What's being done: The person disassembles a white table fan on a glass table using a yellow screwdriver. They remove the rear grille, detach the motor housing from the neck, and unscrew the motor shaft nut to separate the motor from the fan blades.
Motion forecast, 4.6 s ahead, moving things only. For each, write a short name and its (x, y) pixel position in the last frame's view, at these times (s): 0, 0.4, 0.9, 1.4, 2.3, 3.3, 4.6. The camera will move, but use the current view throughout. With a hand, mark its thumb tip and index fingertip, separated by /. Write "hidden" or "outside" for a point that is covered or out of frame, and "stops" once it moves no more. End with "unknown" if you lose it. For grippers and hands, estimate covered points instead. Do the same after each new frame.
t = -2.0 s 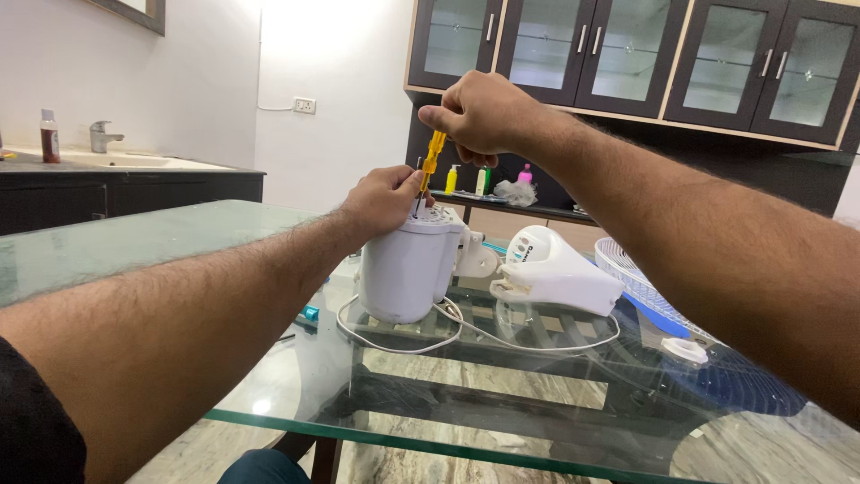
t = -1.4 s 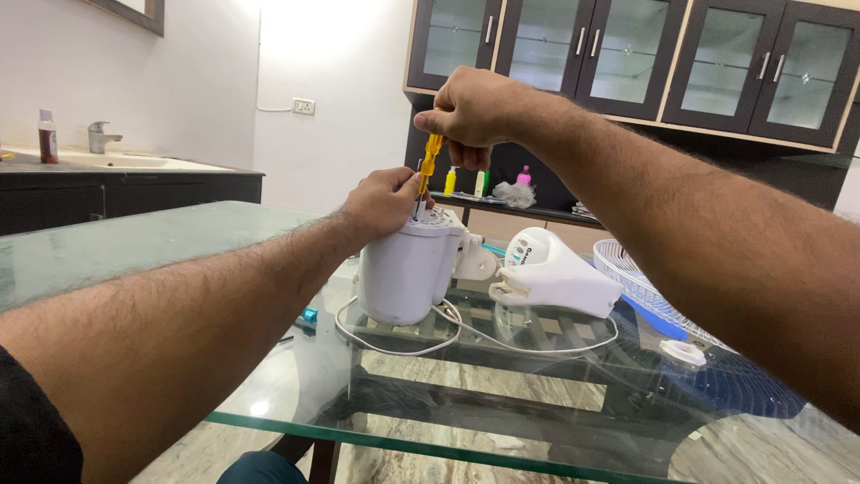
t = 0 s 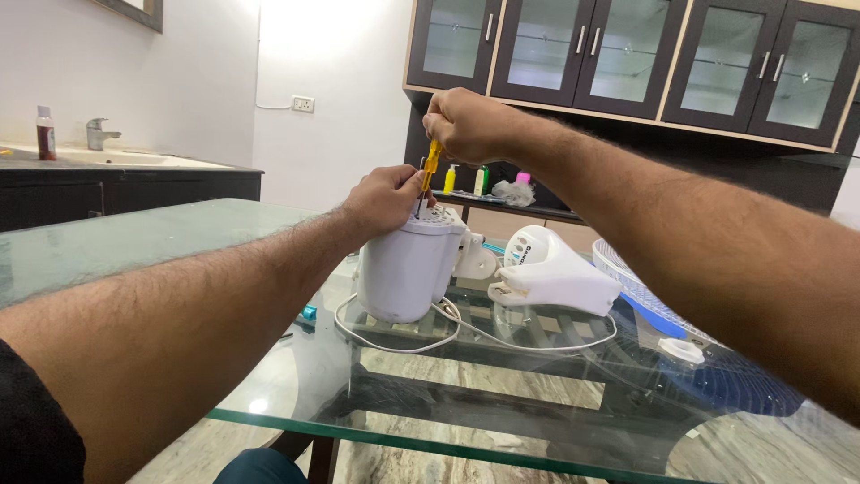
left hand: (421, 175)/(425, 199) (420, 172)/(426, 197) (408, 148)/(409, 156) (425, 175)/(431, 184) (428, 177)/(429, 186) stops
right hand: (428, 121)/(437, 133) (423, 118)/(427, 124) (419, 115)/(419, 121) (428, 114)/(439, 109) (430, 120)/(438, 117) (435, 110)/(435, 117) (437, 108)/(438, 110)

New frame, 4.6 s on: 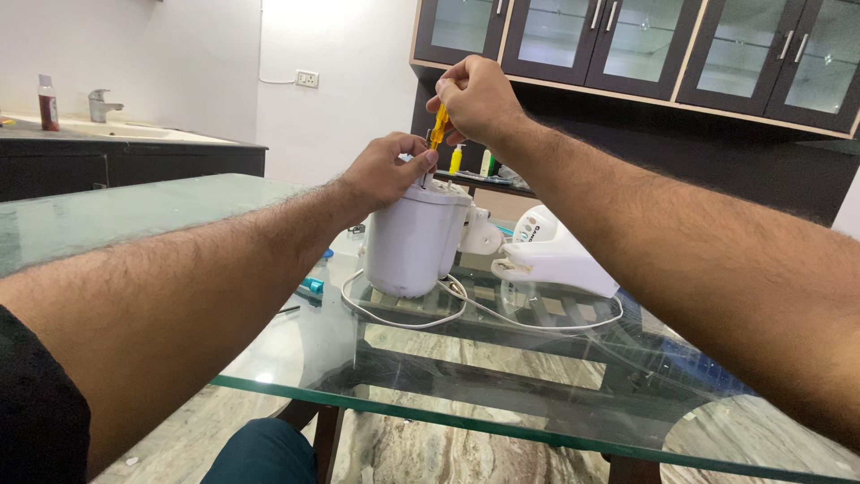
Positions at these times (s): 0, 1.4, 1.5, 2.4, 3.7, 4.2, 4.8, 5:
left hand: (435, 153)/(429, 168) (434, 156)/(435, 172) (433, 155)/(435, 173) (430, 158)/(437, 170) (411, 129)/(436, 165) (410, 118)/(436, 166) stops
right hand: (444, 82)/(444, 84) (438, 90)/(458, 83) (439, 89)/(457, 83) (442, 85)/(456, 83) (426, 78)/(442, 71) (438, 75)/(430, 76) (414, 83)/(432, 79) (429, 82)/(441, 83)

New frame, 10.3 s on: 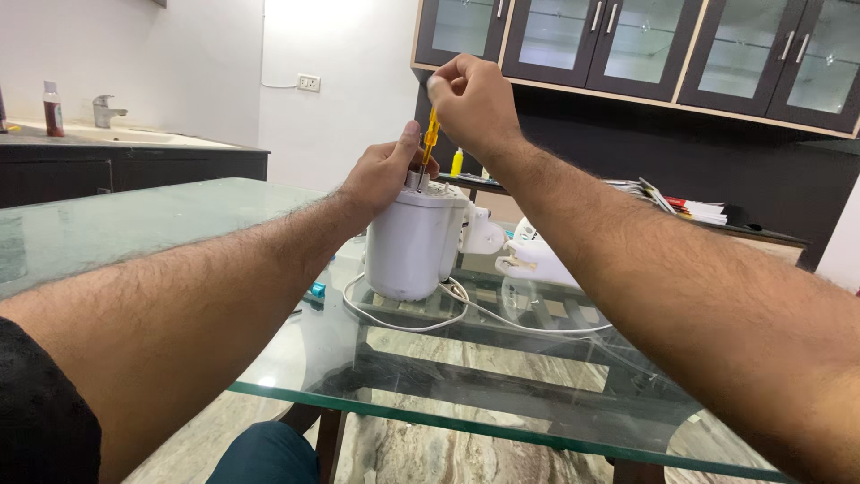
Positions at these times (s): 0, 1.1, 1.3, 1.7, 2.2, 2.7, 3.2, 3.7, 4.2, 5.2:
left hand: (411, 125)/(432, 177) (413, 125)/(432, 176) (412, 125)/(431, 175) (426, 162)/(439, 173) (431, 165)/(428, 179) (431, 153)/(436, 164) (438, 159)/(429, 163) (440, 157)/(429, 162) stops
right hand: (436, 84)/(439, 84) (431, 83)/(447, 74) (436, 81)/(443, 75) (442, 84)/(439, 77) (435, 80)/(439, 83) (432, 83)/(431, 83) (440, 83)/(437, 96) (426, 81)/(422, 96) (428, 83)/(418, 89) (425, 83)/(412, 83)

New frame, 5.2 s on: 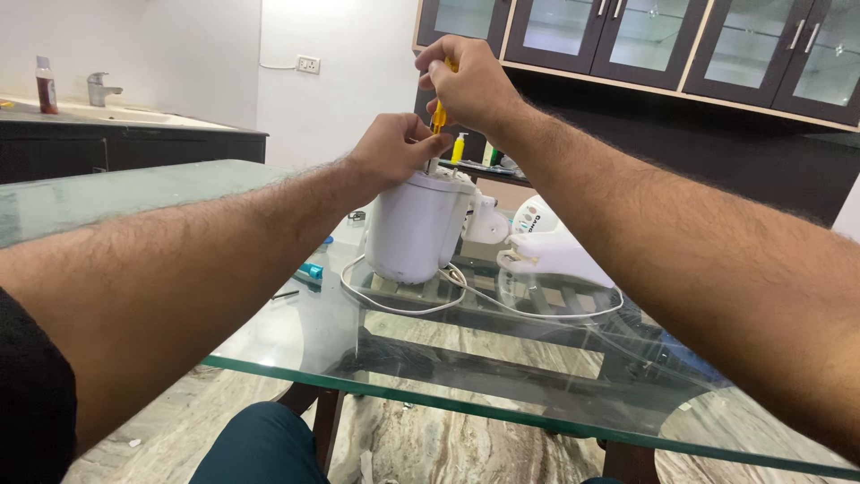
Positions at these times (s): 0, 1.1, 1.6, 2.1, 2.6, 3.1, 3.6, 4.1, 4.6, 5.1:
yellow screwdriver: (439, 114) (434, 110) (426, 108) (510, 108) (488, 211) (479, 225) stops
left hand: (450, 137)/(435, 154) (441, 132)/(440, 149) (446, 140)/(425, 152) (427, 164)/(432, 165) (431, 171)/(424, 163) (435, 167)/(416, 166) (425, 168)/(415, 165) (428, 167)/(430, 167) (430, 170)/(422, 169) (429, 142)/(417, 150)
right hand: (432, 62)/(419, 61) (434, 77)/(419, 56) (421, 88)/(421, 92) (514, 75)/(508, 85) (478, 204)/(481, 202) (466, 218)/(472, 214) stops

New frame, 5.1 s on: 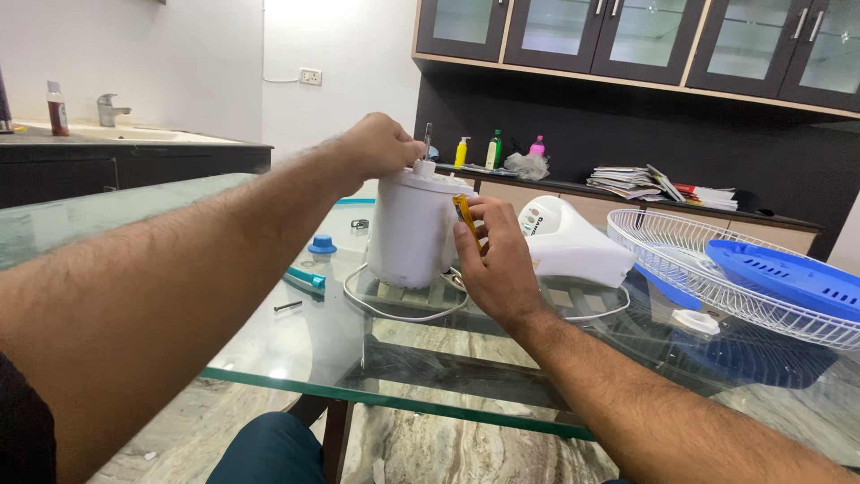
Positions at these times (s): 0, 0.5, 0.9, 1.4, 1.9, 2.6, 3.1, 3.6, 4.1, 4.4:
yellow screwdriver: (470, 230) (473, 227) (475, 226) (493, 193) (468, 121) (461, 123) stops
small metal screw: hidden (330, 260) (355, 253) hidden hidden hidden hidden hidden hidden hidden
left hand: (424, 149)/(413, 157) (344, 242)/(337, 249) (364, 185)/(355, 196) (438, 136)/(420, 150) (437, 139)/(415, 151) (439, 138)/(416, 156) stops
right hand: (459, 225)/(464, 218) (460, 223)/(465, 214) (461, 222)/(466, 216) (489, 182)/(488, 191) (475, 99)/(479, 93) (464, 103)/(471, 96) (462, 101)/(471, 94) (454, 103)/(467, 71) (444, 76)/(467, 72) (450, 78)/(470, 76)

